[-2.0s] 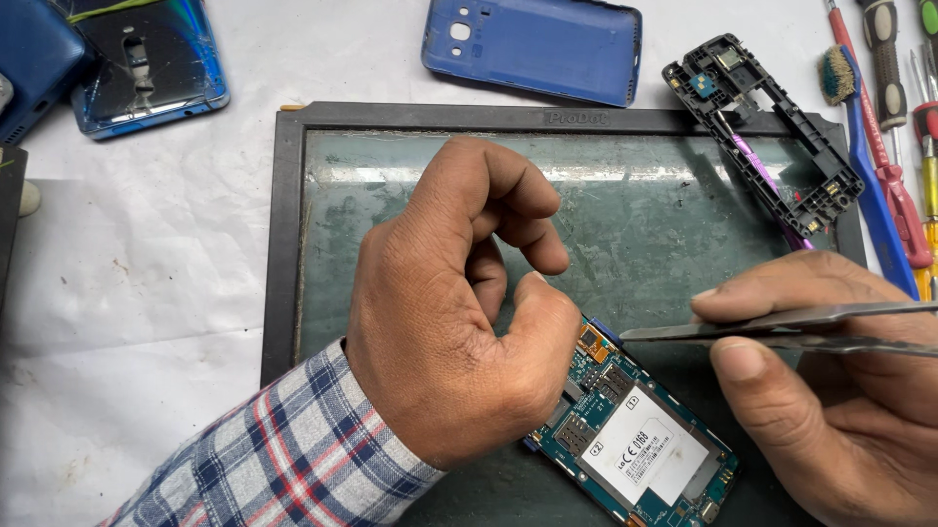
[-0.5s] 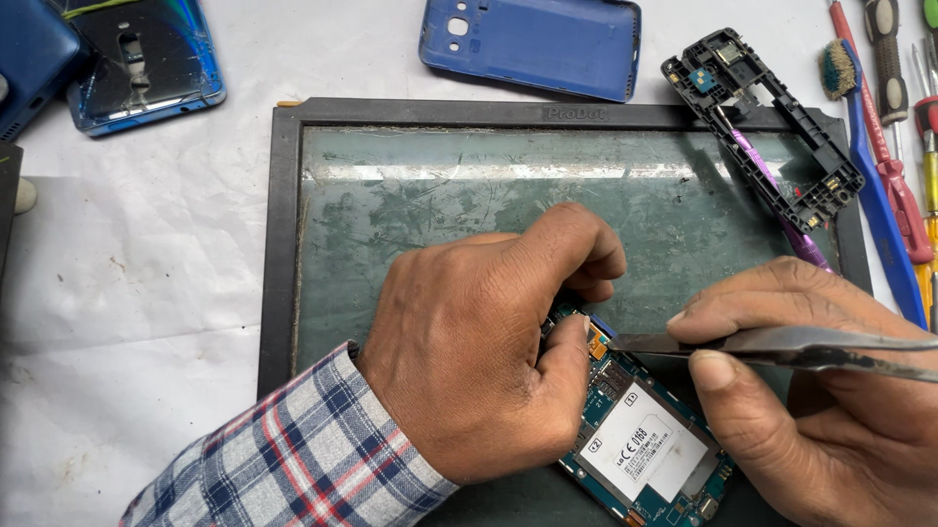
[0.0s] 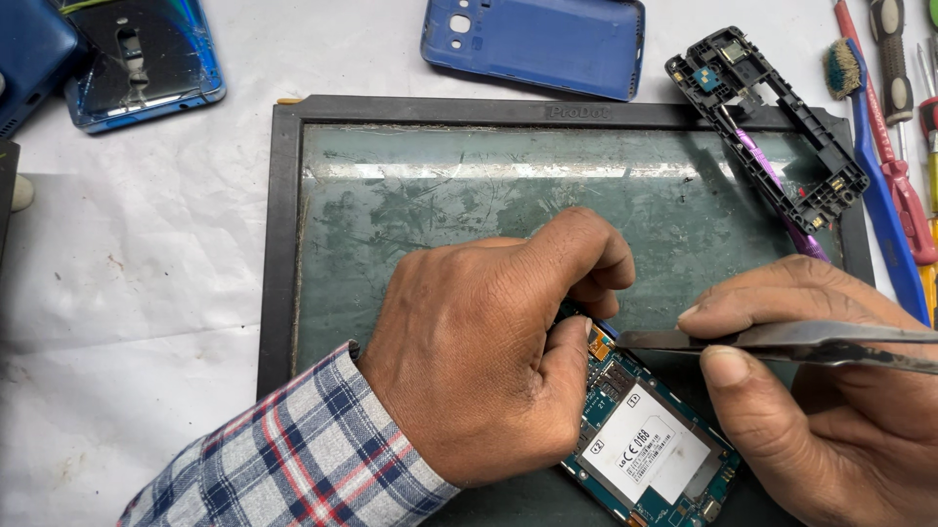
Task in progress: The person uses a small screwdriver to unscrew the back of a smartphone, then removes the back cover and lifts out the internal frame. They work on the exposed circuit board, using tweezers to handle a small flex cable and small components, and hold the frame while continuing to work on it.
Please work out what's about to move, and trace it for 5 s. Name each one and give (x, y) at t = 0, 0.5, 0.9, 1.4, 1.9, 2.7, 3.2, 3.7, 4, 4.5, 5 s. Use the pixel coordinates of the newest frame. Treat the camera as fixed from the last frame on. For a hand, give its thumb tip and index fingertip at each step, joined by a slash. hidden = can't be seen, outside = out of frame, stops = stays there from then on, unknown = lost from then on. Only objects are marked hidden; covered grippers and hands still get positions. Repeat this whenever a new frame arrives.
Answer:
metal curved tweezers: (791, 343) (789, 341) (793, 304) (796, 323) (799, 344) (793, 367) (785, 311) (786, 309) (778, 350) (778, 355) (843, 241)
left hand: (571, 324)/(611, 273) (573, 322)/(611, 273) (568, 326)/(612, 276) (572, 326)/(612, 275) (562, 321)/(615, 274) (564, 321)/(612, 273) (567, 328)/(606, 264) (562, 325)/(607, 263) (561, 325)/(608, 258) (560, 323)/(609, 257) (536, 302)/(571, 219)
right hand: (709, 351)/(701, 324) (701, 349)/(691, 311) (746, 326)/(726, 291) (731, 340)/(714, 310) (703, 357)/(700, 313) (722, 367)/(718, 325) (718, 329)/(709, 292) (716, 331)/(702, 295) (699, 353)/(693, 309) (692, 355)/(685, 304) (772, 270)/(777, 201)

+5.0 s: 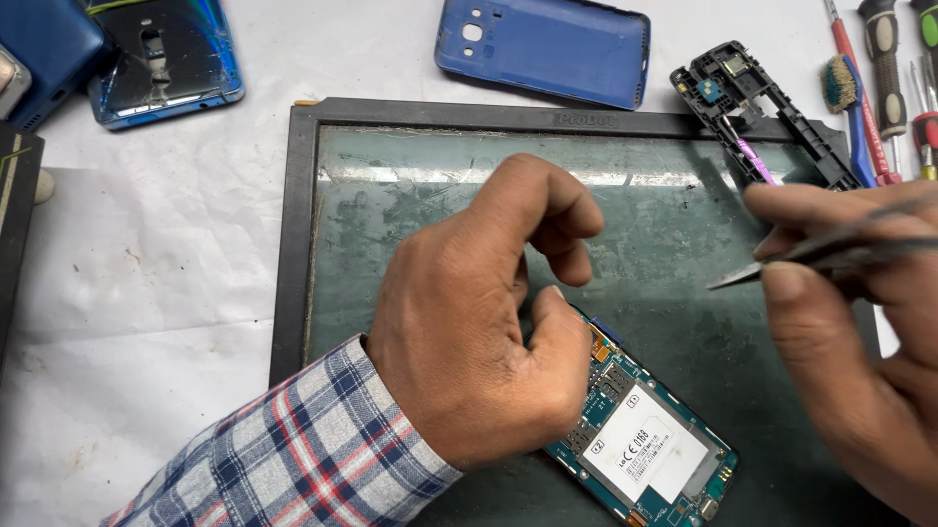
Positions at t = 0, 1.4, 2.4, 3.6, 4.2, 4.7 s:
metal curved tweezers: (835, 249) (667, 253) stops
black plastic phone inner frame: (764, 129) (764, 129) (782, 144) (812, 277) (782, 268) (777, 259)
left hand: (540, 303)/(576, 223) (505, 276)/(533, 188) (513, 271)/(535, 189) (586, 188)/(596, 177) (548, 179)/(591, 156) (552, 187)/(591, 161)
right hand: (768, 276)/(773, 210) (789, 201)/(881, 81) (762, 219)/(869, 92) (878, 211)/(684, 276) (851, 194)/(670, 288) (845, 201)/(669, 284)

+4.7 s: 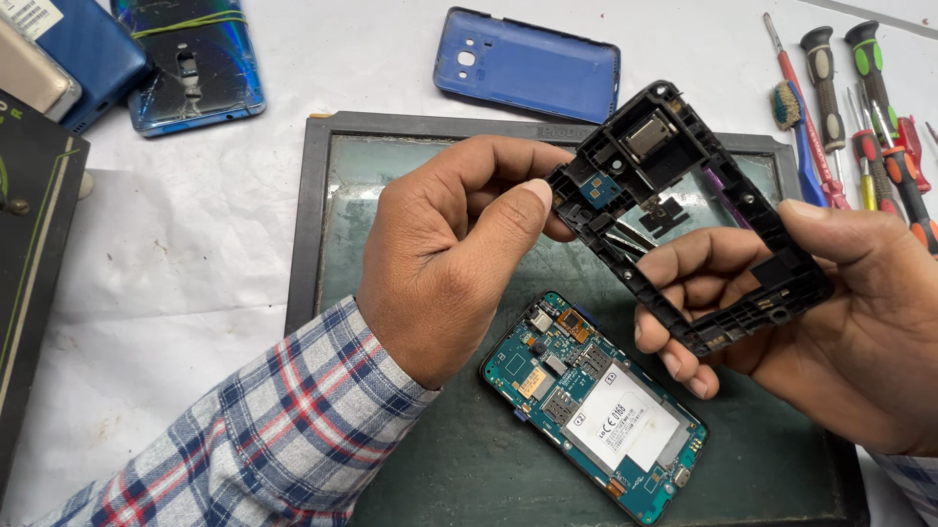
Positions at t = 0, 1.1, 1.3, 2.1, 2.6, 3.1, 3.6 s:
black plastic phone inner frame: (689, 220) (676, 232) (676, 234) (677, 242) (673, 241) (683, 230) (736, 301)
left hand: (534, 190)/(569, 170) (537, 203)/(551, 169) (533, 208)/(552, 176) (546, 205)/(550, 186) (541, 213)/(554, 188) (515, 213)/(535, 161) (525, 208)/(527, 173)
right hand: (790, 206)/(643, 283) (770, 195)/(639, 287) (766, 197)/(640, 288) (757, 202)/(640, 288) (762, 195)/(648, 283) (780, 194)/(648, 279) (811, 442)/(770, 294)

